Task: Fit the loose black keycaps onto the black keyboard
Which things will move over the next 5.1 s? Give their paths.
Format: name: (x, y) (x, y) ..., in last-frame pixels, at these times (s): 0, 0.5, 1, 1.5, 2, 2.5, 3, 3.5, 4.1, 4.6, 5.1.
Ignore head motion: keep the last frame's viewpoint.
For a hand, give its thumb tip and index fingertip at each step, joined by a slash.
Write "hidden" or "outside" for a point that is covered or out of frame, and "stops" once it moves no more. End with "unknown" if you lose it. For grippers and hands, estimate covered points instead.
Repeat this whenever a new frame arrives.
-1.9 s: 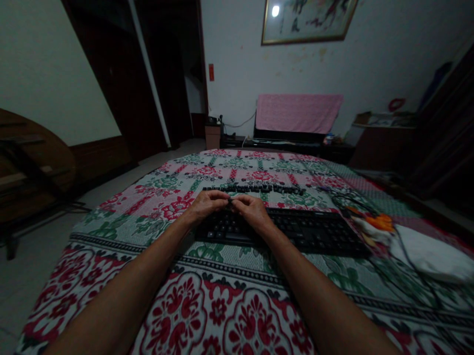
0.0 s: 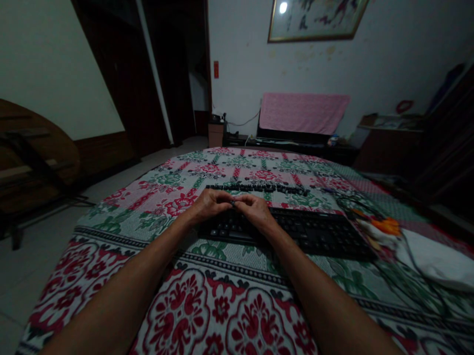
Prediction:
black keycap: (233, 203) (222, 211) (223, 214) (223, 215) (224, 215) (223, 216) (224, 215) (224, 213) (230, 204) stops
left hand: (229, 206)/(235, 201) (220, 215)/(223, 212) (222, 218)/(223, 216) (221, 218)/(222, 215) (221, 216)/(221, 215) (220, 216)/(222, 216) (221, 217)/(222, 217) (221, 216)/(224, 217) (229, 204)/(229, 203) stops
right hand: (236, 202)/(234, 201) (238, 204)/(232, 203) (233, 213)/(222, 214) (233, 215)/(223, 217) (230, 217)/(223, 218) (228, 218)/(223, 219) (229, 219)/(223, 219) (232, 215)/(224, 216) (234, 205)/(230, 203) (235, 204)/(228, 199) (231, 208)/(229, 201)

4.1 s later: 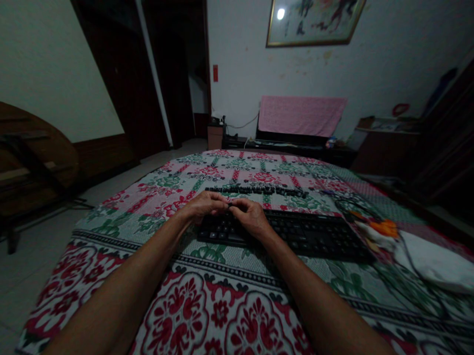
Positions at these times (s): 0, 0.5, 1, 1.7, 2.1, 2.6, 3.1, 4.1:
black keycap: (229, 207) (231, 204) (228, 206) (225, 211) (222, 213) stops
left hand: (228, 207)/(228, 205) (228, 205)/(229, 204) (227, 207)/(229, 204) (225, 209)/(224, 211) (220, 213)/(221, 215) stops
right hand: (233, 208)/(229, 206) (234, 206)/(227, 202) (230, 211)/(228, 203) (230, 213)/(222, 208) (230, 215)/(220, 213) (231, 216)/(222, 216) stops

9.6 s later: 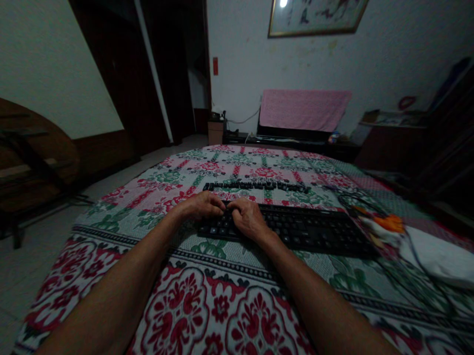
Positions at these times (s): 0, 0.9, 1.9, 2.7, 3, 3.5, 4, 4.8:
left hand: (222, 214)/(225, 212) (221, 209)/(223, 208) (226, 202)/(223, 201) (226, 201)/(224, 204) (225, 203)/(222, 206) (223, 203)/(221, 205) (219, 206)/(219, 204) (222, 208)/(224, 205)
right hand: (236, 211)/(226, 210) (235, 210)/(226, 209) (232, 206)/(227, 198) (232, 205)/(227, 199) (232, 207)/(226, 200) (240, 202)/(230, 197) (246, 212)/(229, 213) (229, 210)/(225, 208)

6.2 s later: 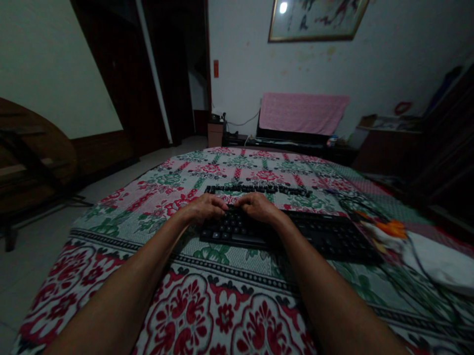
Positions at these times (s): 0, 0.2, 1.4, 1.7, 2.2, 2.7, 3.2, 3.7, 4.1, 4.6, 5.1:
black keycap: (229, 208) (231, 207) (231, 210) (228, 213) (227, 214) stops
right hand: (245, 207)/(234, 209) (243, 210)/(235, 209) (235, 208)/(241, 214) (233, 209)/(235, 215) (233, 211)/(232, 216) (233, 213)/(231, 217) (234, 213)/(231, 216) (229, 214)/(229, 217) stops

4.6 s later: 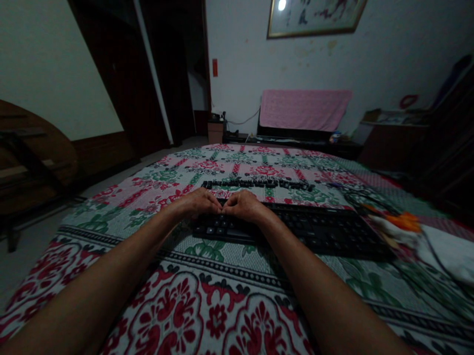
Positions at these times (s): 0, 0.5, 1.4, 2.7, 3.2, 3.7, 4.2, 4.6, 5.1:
left hand: (219, 211)/(220, 213) (220, 211)/(221, 212) (220, 212)/(218, 213) (217, 211)/(219, 212) (218, 213)/(220, 213) (220, 210)/(220, 214) (221, 210)/(217, 214) (220, 207)/(215, 211) (220, 202)/(212, 206)

